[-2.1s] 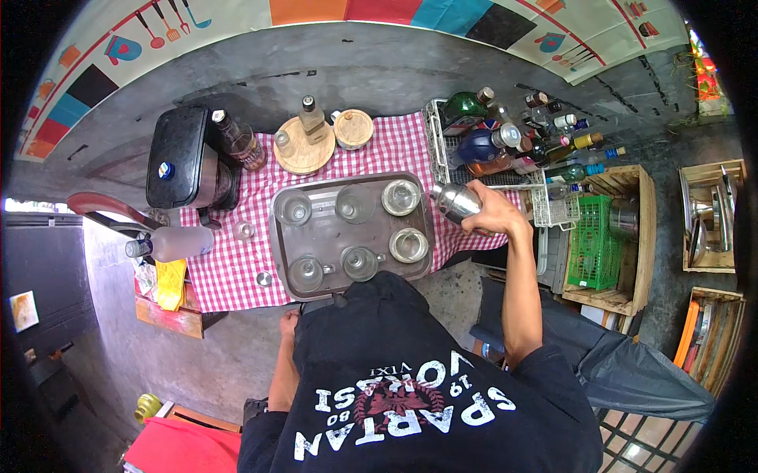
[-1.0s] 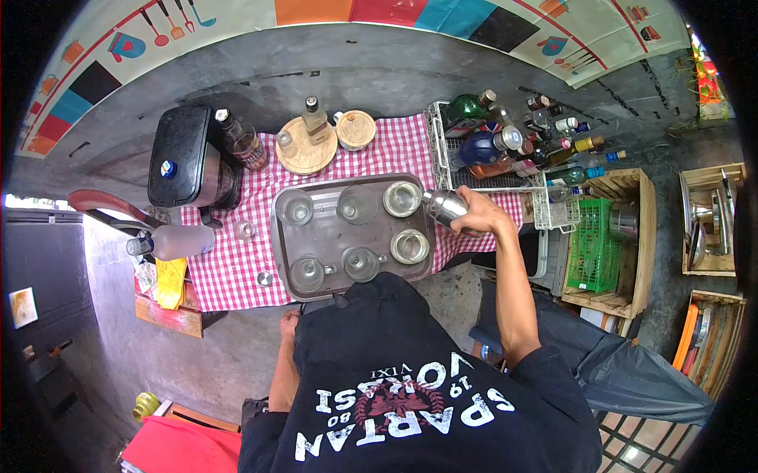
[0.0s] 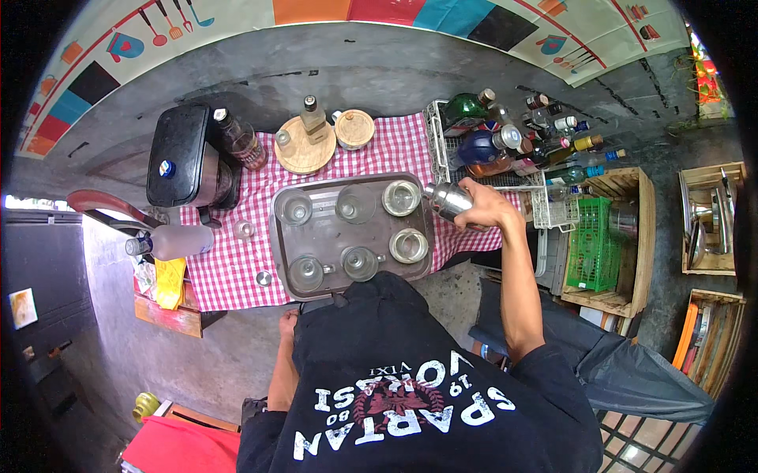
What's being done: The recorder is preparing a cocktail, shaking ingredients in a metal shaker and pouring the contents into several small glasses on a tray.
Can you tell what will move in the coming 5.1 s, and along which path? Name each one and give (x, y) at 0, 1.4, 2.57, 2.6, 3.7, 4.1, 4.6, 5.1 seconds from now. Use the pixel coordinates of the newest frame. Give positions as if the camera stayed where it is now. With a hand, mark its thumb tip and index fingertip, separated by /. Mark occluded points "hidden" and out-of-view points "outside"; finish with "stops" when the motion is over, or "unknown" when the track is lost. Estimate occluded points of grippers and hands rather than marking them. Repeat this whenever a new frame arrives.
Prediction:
steel cocktail shaker cup: (459, 205) (433, 198) (439, 185) (441, 184) (164, 336) (173, 352) (168, 363) (190, 293)
steel shaker strainer top: (438, 194) (411, 195) (417, 189) (416, 187) (186, 313) (186, 348) (174, 365) (248, 288)
left hand: (295, 312)/(296, 312) (294, 314)/(296, 312) (301, 341)/(303, 340) (302, 345)/(304, 344) (214, 342)/(197, 303) (219, 359)/(209, 320) (208, 384)/(219, 338) (227, 298)/(206, 272)
right hand: (462, 226)/(462, 190) (437, 217)/(440, 186) (437, 200)/(445, 178) (441, 199)/(447, 178) (211, 330)/(218, 294) (200, 337)/(202, 325) (201, 360)/(200, 347) (277, 270)/(267, 273)

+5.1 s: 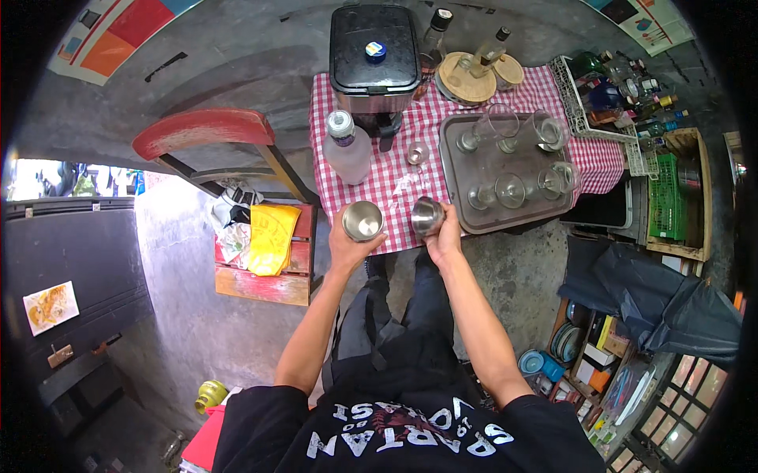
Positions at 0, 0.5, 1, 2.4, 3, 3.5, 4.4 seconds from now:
steel shaker strainer top: (428, 216) (401, 191) (400, 199) stops
blue bottle cap: (374, 51) (374, 51) (374, 51) (374, 51) (383, 72) (353, 132) hidden
left hand: (384, 237)/(357, 208) (385, 245)/(349, 206) (380, 323)/(367, 310) (348, 275)/(320, 268) (381, 140)/(364, 124) (371, 148)/(365, 127) (350, 140)/(354, 130)
right hand: (446, 201)/(434, 206) (391, 196)/(402, 179) (404, 324)/(428, 299) (432, 242)/(427, 228) (378, 78)/(372, 63) (361, 144)/(342, 124) (346, 143)/(342, 138)

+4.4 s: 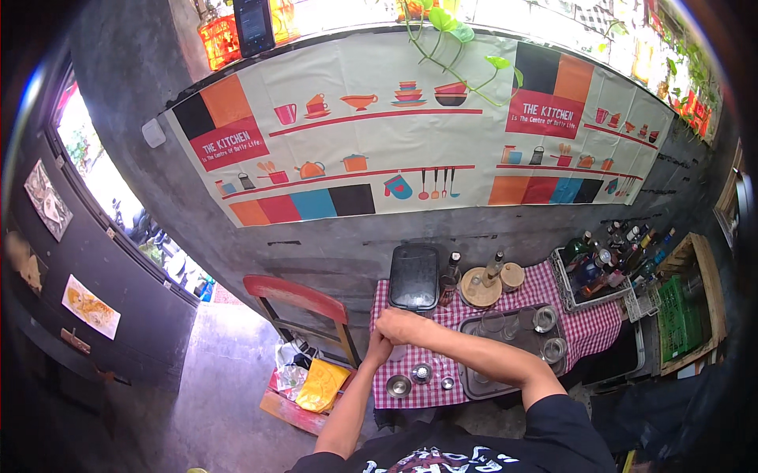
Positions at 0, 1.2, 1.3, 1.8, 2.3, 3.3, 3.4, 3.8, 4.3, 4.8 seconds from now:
left hand: (394, 332)/(397, 325) (397, 331)/(400, 327) (399, 331)/(401, 324) (398, 330)/(398, 324) (402, 331)/(401, 322) (407, 332)/(401, 326) (409, 332)/(402, 326) (408, 334)/(399, 329) (414, 335)/(405, 325) (415, 330)/(410, 321)
right hand: (390, 335)/(388, 331) (386, 331)/(394, 325) (389, 331)/(395, 326) (384, 330)/(393, 325) (379, 330)/(396, 323) (385, 329)/(394, 323) (384, 323)/(398, 319) (392, 334)/(400, 320) (391, 327)/(411, 327) (398, 336)/(407, 324)

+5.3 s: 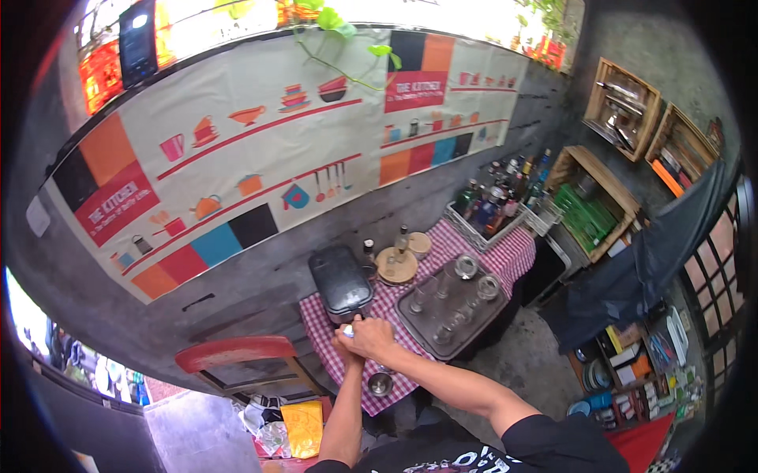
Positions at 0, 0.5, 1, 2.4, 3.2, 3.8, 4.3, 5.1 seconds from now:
frosted vodka bottle: (353, 348) (346, 365) (464, 384) (582, 238) (580, 200) (584, 197) (553, 150) (518, 164)
blue bottle cap: (348, 331) (348, 350) (494, 361) (579, 227) (578, 168) (589, 165) (554, 129) (517, 147)
left hand: (355, 326)/(354, 331) (356, 336)/(350, 338) (475, 357)/(466, 361) (594, 225)/(589, 229) (589, 228)/(570, 214) (576, 216)/(571, 220) (543, 245)/(533, 251) (547, 259)/(540, 266)
right hand: (341, 331)/(363, 330) (346, 360)/(351, 341) (489, 363)/(497, 358) (584, 250)/(581, 233) (593, 199)/(578, 191) (597, 189)/(582, 180) (553, 153)/(552, 140) (519, 169)/(516, 159)

